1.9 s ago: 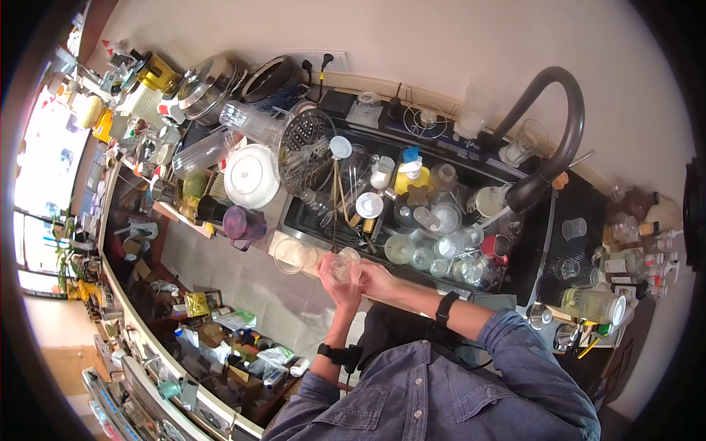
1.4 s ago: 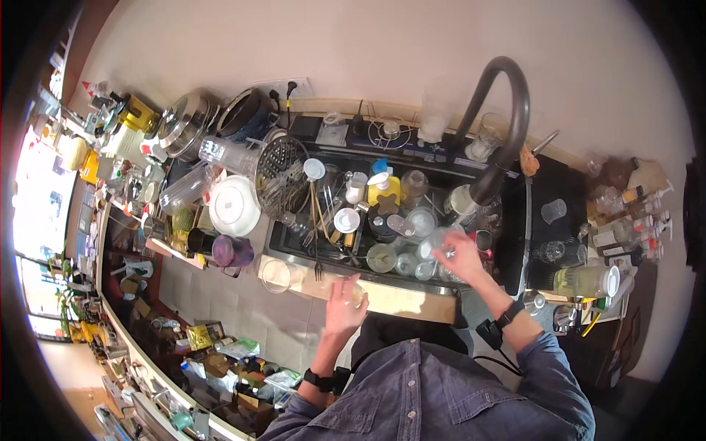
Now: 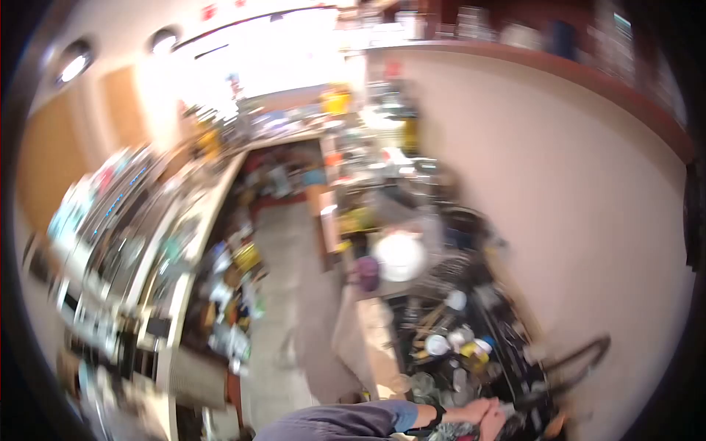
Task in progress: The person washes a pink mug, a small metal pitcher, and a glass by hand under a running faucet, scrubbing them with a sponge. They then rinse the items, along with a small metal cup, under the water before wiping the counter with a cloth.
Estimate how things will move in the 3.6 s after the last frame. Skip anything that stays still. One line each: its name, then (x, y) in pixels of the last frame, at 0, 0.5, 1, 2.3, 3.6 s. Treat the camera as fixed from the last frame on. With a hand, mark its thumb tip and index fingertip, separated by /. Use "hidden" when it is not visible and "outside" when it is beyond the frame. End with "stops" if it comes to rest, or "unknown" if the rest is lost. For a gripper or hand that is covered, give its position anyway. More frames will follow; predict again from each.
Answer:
left hand: (490, 415)/(490, 412) (492, 399)/(490, 396) (492, 399)/(490, 395) (495, 406)/(489, 403) (490, 411)/(488, 412)
right hand: (493, 403)/(491, 405) (487, 394)/(487, 396) (491, 394)/(493, 395) (496, 415)/(494, 410) (474, 417)/(486, 418)

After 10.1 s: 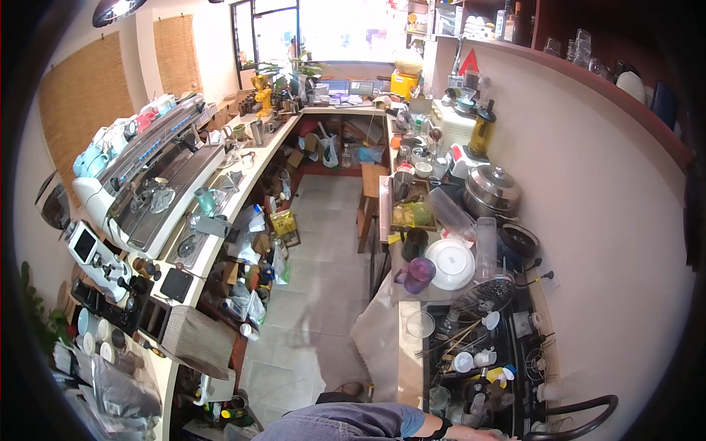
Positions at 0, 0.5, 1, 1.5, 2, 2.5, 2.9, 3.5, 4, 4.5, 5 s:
clear glass tumbler: hidden hidden hidden hidden hidden (459, 433) (453, 436) hidden hidden (505, 434) (499, 435)
left hand: outside (501, 440)/(506, 435) outside outside/(498, 438) outside (453, 437)/(464, 431) (445, 434)/(459, 428) (471, 439)/(482, 430) outside/(494, 435) (510, 421)/(507, 425) (505, 435)/(502, 440)
right hand: (493, 423)/(494, 424) (498, 419)/(497, 418) outside/(489, 440) outside outside outside outside (477, 432)/(481, 428) (497, 420)/(494, 415) (508, 434)/(515, 430) (522, 423)/(507, 431)

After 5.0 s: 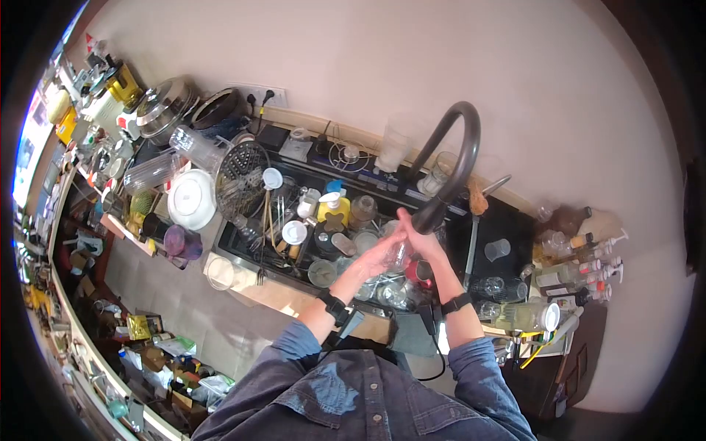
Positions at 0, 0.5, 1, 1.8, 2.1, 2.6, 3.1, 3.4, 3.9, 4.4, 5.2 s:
clear glass tumbler: (396, 245) (400, 238) (401, 256) (405, 247) (455, 252) (492, 264) stops
clear rounded glass: hidden hidden (375, 285) (375, 285) (375, 285) (366, 279) (358, 279) (354, 281) (404, 259) (403, 248) (411, 253)
left hand: (403, 236)/(409, 237) (412, 246)/(401, 229) (403, 234)/(406, 237) (394, 227)/(398, 229) (399, 246)/(400, 249) (365, 286)/(360, 276) (364, 291)/(355, 282) (358, 289)/(349, 279) (403, 270)/(398, 248) (391, 225)/(405, 223) (408, 235)/(411, 238)
right hand: (400, 213)/(399, 230) (415, 237)/(420, 227) (398, 261)/(398, 254) (399, 259)/(415, 239) (452, 254)/(470, 249) (485, 267)/(500, 253) (368, 286)/(368, 280) (365, 278)/(363, 276) (405, 260)/(407, 261) (394, 219)/(396, 223) (421, 241)/(413, 238)

